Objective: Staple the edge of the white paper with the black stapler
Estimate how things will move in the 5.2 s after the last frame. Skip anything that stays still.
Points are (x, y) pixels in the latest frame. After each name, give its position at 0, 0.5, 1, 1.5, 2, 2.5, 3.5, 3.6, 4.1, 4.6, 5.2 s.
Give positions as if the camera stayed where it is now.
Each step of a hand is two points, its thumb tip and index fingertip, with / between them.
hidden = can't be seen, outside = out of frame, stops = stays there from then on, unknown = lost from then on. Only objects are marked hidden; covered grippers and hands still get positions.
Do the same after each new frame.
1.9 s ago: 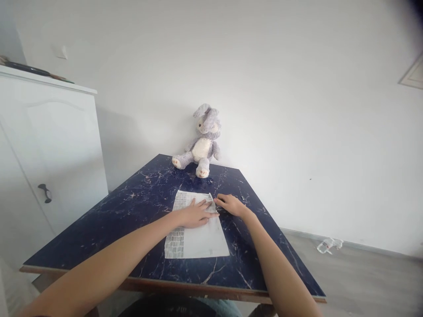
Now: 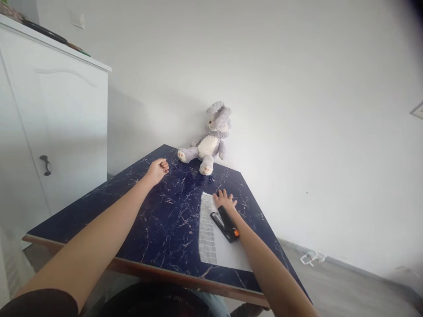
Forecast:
white paper with printed strip: (222, 232) (157, 211) (167, 213) (201, 221) (203, 217) stops
black stapler with orange button: (225, 224) (166, 201) (173, 204) (204, 212) (208, 212) (212, 205) (208, 205) (207, 202) (204, 193) (209, 196) (207, 203)
left hand: (167, 160)/(161, 165) (133, 153)/(130, 161) (143, 156)/(138, 161) (166, 163)/(157, 167) (194, 198)/(197, 194) (193, 196)/(194, 192) (191, 206)/(196, 198) (195, 198)/(197, 192) (198, 185)/(197, 188) (193, 171)/(190, 174) (210, 192)/(207, 193)
right hand: (215, 194)/(219, 191) (167, 175)/(173, 171) (172, 196)/(167, 184) (199, 203)/(194, 191) (205, 216)/(207, 206) (212, 207)/(206, 197) (211, 214)/(207, 207) (209, 209)/(205, 203) (210, 196)/(200, 189) (207, 199)/(210, 199) (207, 198)/(207, 187)

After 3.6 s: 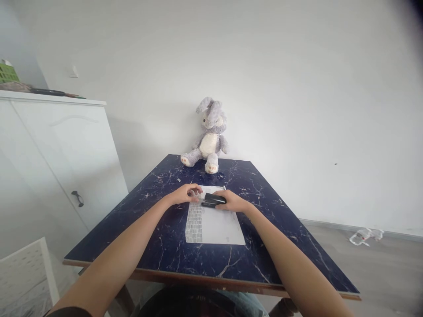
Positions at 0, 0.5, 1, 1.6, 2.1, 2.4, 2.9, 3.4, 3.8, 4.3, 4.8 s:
black stapler with orange button: (213, 201) (208, 192) (215, 195) (212, 202) stops
left hand: (200, 200)/(202, 193) (202, 187)/(202, 189) (192, 175)/(191, 177) (210, 191)/(209, 192) (178, 181)/(181, 178) (176, 185)/(183, 183) (187, 179)/(190, 177) (195, 189)/(200, 182) (197, 200)/(205, 193) (198, 202)/(202, 198) (193, 197)/(197, 195)
right hand: (216, 207)/(212, 202) (216, 194)/(204, 190) (214, 198)/(217, 197) (208, 197)/(207, 187) (246, 181)/(246, 183) (250, 187)/(251, 189) (247, 183)/(244, 184) (233, 189)/(230, 188) (230, 192)/(227, 193) (230, 191)/(226, 192) (208, 203)/(211, 201)

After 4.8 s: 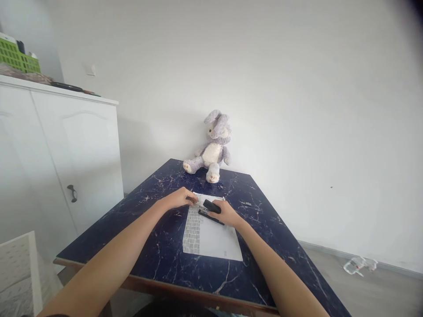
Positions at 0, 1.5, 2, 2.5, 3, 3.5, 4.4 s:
white paper with printed strip: (210, 227) (203, 232) (202, 234) (203, 236) (202, 235) (202, 232) (258, 251)
black stapler with orange button: (212, 211) (229, 209) (226, 210) (225, 212) (227, 211) (232, 198) (252, 233)
left hand: (194, 205)/(199, 203) (216, 227)/(224, 217) (216, 229)/(224, 220) (217, 230)/(223, 223) (216, 229)/(224, 222) (208, 192)/(206, 200) (192, 184)/(191, 198)
right hand: (209, 213)/(211, 211) (226, 213)/(226, 210) (226, 190)/(223, 196) (219, 198)/(216, 200) (224, 208)/(224, 209) (230, 198)/(233, 200) (265, 211)/(253, 210)

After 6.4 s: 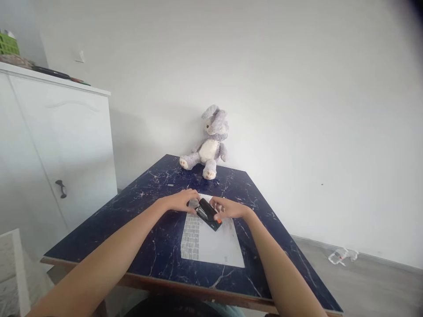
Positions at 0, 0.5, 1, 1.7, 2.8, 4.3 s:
black stapler with orange button: (209, 214) (210, 205) (209, 205) (202, 198) (211, 204) (207, 205)
left hand: (198, 213)/(202, 204) (194, 214)/(198, 203) (196, 211)/(198, 200) (198, 191)/(196, 191) (206, 189)/(204, 185) (196, 185)/(196, 183)
right hand: (214, 217)/(212, 209) (216, 209)/(212, 205) (219, 213)/(214, 209) (203, 199)/(197, 194) (212, 191)/(205, 186) (209, 213)/(203, 203)

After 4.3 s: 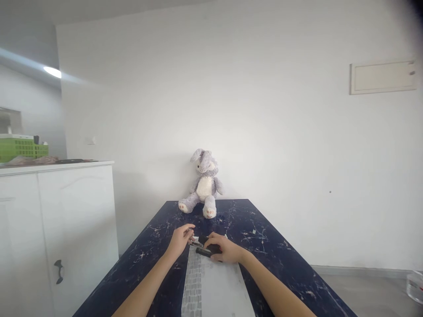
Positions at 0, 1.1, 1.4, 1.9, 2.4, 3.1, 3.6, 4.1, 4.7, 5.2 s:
white paper with printed strip: (214, 280) (214, 280) (214, 280) (214, 280) (214, 280) (214, 280) (211, 282) (209, 286) stops
black stapler with orange button: (208, 251) (210, 245) (210, 248) (208, 251) (209, 248) (211, 247) (247, 238) (235, 244) (227, 246) (229, 249)
left hand: (194, 230)/(195, 227) (199, 242)/(201, 244) (199, 247)/(200, 245) (197, 251)/(199, 246) (194, 250)/(198, 248) (205, 255)/(206, 240) (212, 267)/(216, 260) (219, 271)/(230, 259) (219, 273)/(230, 261) (218, 273)/(229, 264)
right hand: (213, 262)/(204, 249) (214, 257)/(203, 236) (214, 256)/(203, 237) (213, 256)/(203, 239) (212, 256)/(203, 239) (210, 250)/(205, 236) (246, 241)/(240, 232) (234, 251)/(227, 239) (218, 228)/(221, 239) (216, 240)/(217, 242)

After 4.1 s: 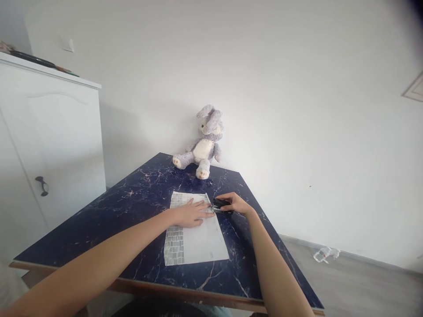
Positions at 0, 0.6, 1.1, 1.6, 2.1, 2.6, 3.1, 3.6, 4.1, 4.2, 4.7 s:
white paper with printed strip: (194, 231) (195, 230) (193, 232) (192, 232) (192, 231) (190, 231) (245, 248) (239, 243) (167, 229) (161, 233) (176, 234)
black stapler with orange button: (223, 205) (215, 205) (215, 207) (215, 207) (224, 202) (186, 212) (241, 229) (238, 225) (173, 209) (167, 210) (177, 213)
left hand: (203, 222)/(215, 215) (203, 223)/(214, 216) (202, 222)/(212, 218) (202, 221)/(210, 219) (203, 222)/(212, 218) (182, 181)/(181, 191) (186, 185)/(186, 194) (158, 171)/(159, 175) (144, 166)/(140, 173) (141, 164)/(136, 175) (142, 164)/(136, 177)
right hand: (221, 210)/(216, 199) (211, 189)/(210, 198) (205, 198)/(204, 199) (203, 199)/(203, 199) (224, 203)/(227, 200) (186, 212)/(185, 205) (241, 219)/(240, 213) (223, 203)/(224, 197) (173, 187)/(178, 185) (165, 188)/(169, 184) (173, 206)/(166, 196)

